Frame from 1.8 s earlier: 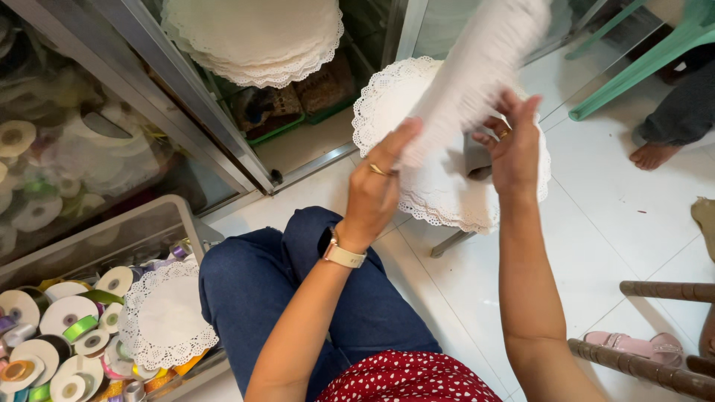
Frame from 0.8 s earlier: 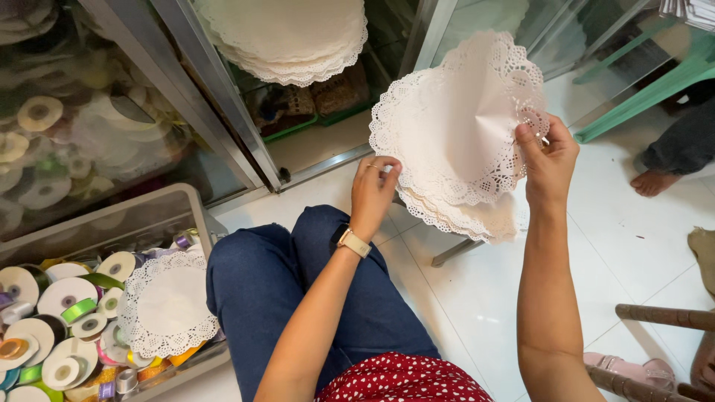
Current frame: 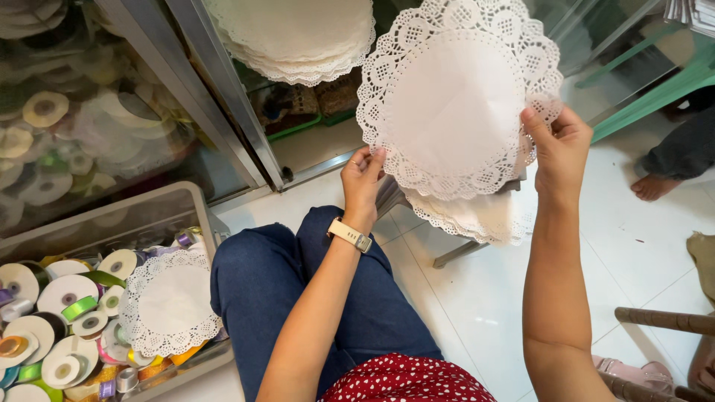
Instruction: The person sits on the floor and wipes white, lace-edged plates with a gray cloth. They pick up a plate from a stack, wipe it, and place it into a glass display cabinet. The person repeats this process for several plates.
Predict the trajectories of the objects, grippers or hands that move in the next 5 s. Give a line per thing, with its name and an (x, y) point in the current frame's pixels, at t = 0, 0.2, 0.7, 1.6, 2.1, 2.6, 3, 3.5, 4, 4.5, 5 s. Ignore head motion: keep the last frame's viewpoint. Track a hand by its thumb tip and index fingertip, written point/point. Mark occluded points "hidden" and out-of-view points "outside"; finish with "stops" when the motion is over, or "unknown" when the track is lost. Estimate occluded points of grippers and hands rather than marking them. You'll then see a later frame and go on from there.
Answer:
white lace-edged paper doily: (458, 98) (440, 103) (367, 58) (294, 6) (291, 6) (291, 18) stops
folded gray cloth: (517, 179) (517, 179) (517, 179) (517, 179) (517, 179) (517, 179) (499, 135) (541, 127) (439, 134) (452, 120) (532, 107)
left hand: (383, 151)/(378, 147) (364, 140)/(363, 138) (302, 104)/(292, 100) (285, 62)/(270, 47) (284, 62)/(273, 47) (352, 94)/(348, 77) (397, 152)/(380, 133) (393, 147)/(383, 136) (415, 167)/(414, 171) (415, 171)/(415, 184) (411, 167)/(413, 178)
right hand: (525, 109)/(529, 108) (509, 118)/(513, 119) (434, 61)/(437, 59) (360, 26)/(371, 12) (347, 29)/(360, 19) (380, 32)/(395, 25) (480, 129)/(502, 110) (521, 136)/(533, 111) (433, 160)/(421, 142) (445, 141)/(431, 133) (531, 126)/(519, 109)

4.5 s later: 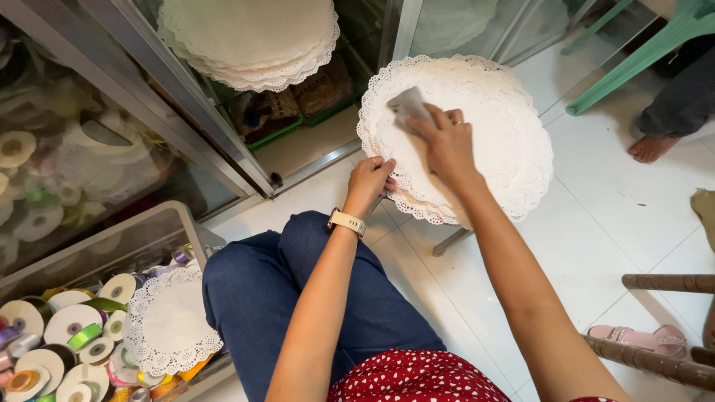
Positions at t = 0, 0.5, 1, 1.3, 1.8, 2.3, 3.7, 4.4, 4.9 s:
folded gray cloth: (412, 112) (499, 86) (424, 147) (497, 126) (381, 119) (506, 78) (492, 118) (426, 136) (504, 102)
white lace-edged paper doily: (445, 136) (443, 138) (444, 136) (440, 137) (444, 135) (425, 126) (454, 184) (455, 144) (449, 143)
left hand: (393, 164)/(396, 177) (388, 160)/(392, 171) (381, 160)/(385, 171) (381, 159)/(385, 169) (384, 161)/(385, 173) (373, 141)/(370, 162) (415, 168)/(418, 167) (412, 170)/(418, 160) (408, 173)/(418, 155)
right hand: (419, 130)/(405, 124) (508, 103)/(493, 88) (441, 167)/(420, 155) (498, 144)/(492, 127) (406, 141)/(382, 132) (511, 95)/(502, 73) (495, 144)/(488, 121) (429, 160)/(419, 142) (505, 121)/(496, 103)

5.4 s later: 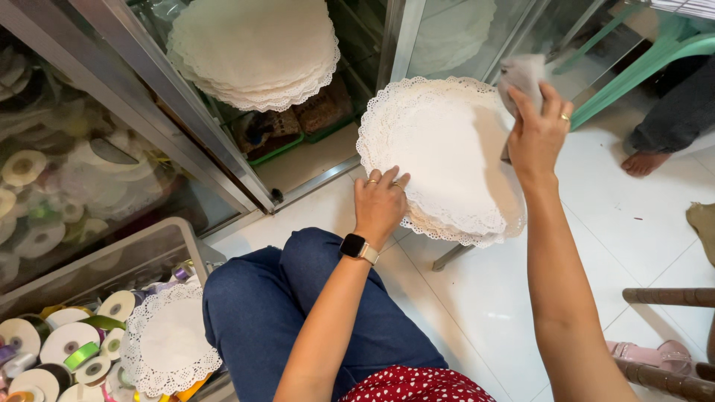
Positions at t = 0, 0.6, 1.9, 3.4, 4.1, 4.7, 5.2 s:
folded gray cloth: (521, 89) (445, 101) hidden (492, 135) stops
white lace-edged paper doily: (445, 159) (439, 174) (428, 143) (435, 127) (426, 143) (435, 154) (429, 127)
left hand: (399, 191)/(409, 178) (377, 184)/(388, 168) (366, 161)/(370, 166) (400, 170)/(396, 167) (390, 161)/(384, 163) (383, 171)/(379, 176) (366, 161)/(357, 163)
right hand: (520, 111)/(511, 91) (454, 124)/(446, 107) (410, 181)/(415, 166) (406, 174)/(404, 171) (389, 187)/(390, 186) (486, 166)/(509, 152) (493, 143)/(498, 153)

